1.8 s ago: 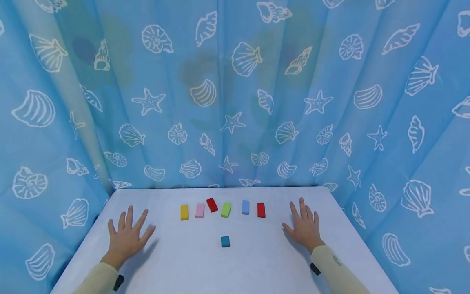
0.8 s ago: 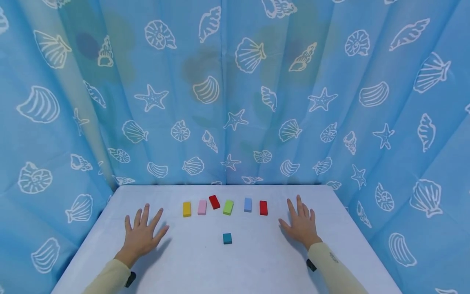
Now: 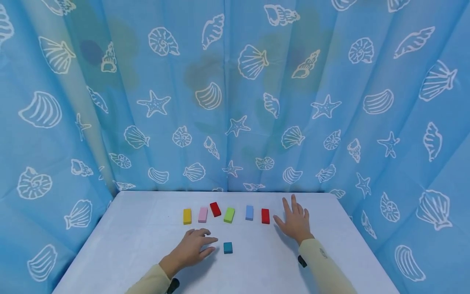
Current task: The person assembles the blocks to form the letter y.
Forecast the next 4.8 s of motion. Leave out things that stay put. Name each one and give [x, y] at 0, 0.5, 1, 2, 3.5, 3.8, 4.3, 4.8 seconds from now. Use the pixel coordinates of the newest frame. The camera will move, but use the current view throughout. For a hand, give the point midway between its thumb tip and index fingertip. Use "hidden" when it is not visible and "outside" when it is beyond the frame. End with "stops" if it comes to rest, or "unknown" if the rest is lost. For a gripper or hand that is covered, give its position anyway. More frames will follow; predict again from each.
teal cube block: [228, 247] [228, 247] [228, 248] [238, 248] [254, 240] [256, 239] stops
red rectangular block: [265, 216] [265, 216] [265, 216] [265, 216] [260, 222] [259, 222] stops
left hand: [220, 242] [231, 243] [231, 243] [241, 244] [258, 238] [259, 237] stops

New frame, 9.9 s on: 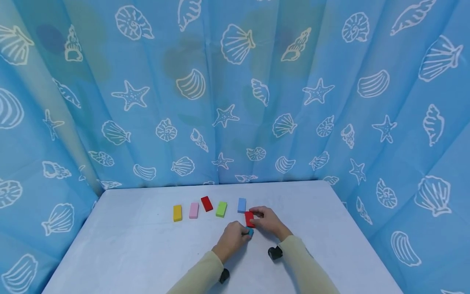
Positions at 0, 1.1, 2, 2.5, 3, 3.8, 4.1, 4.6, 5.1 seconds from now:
left hand: [253, 233] [253, 230] [253, 230] [253, 230] [253, 230] [252, 229] [250, 228] [253, 223] [253, 225]
right hand: [252, 212] [252, 212] [253, 213] [253, 213] [253, 213] [253, 213] [254, 210] [257, 203] [253, 199]

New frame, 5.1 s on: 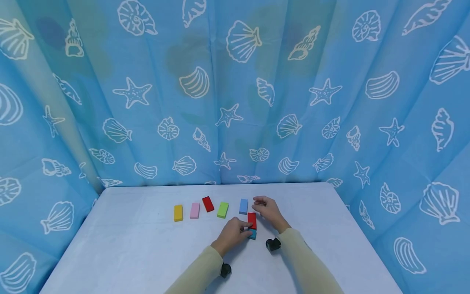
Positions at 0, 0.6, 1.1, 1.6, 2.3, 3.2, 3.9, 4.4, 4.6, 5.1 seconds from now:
right hand: [255, 200] [245, 201] [250, 198] [252, 199] [253, 202] [252, 209] stops

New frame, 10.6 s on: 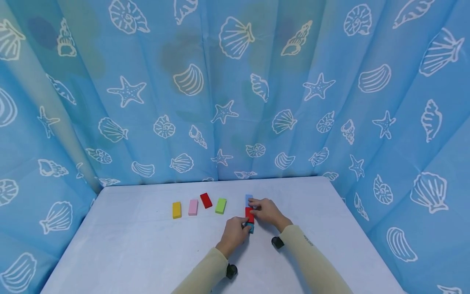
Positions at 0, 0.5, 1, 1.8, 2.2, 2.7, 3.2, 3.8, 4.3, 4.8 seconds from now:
lime green rectangular block: [220, 206] [220, 206] [220, 206] [220, 206] [221, 206] [220, 207] [218, 207] [219, 212] [220, 214] [224, 216]
left hand: [253, 220] [252, 217] [233, 205] [228, 196] [229, 196] [230, 203] [226, 203] [225, 208] [224, 208] [228, 212]

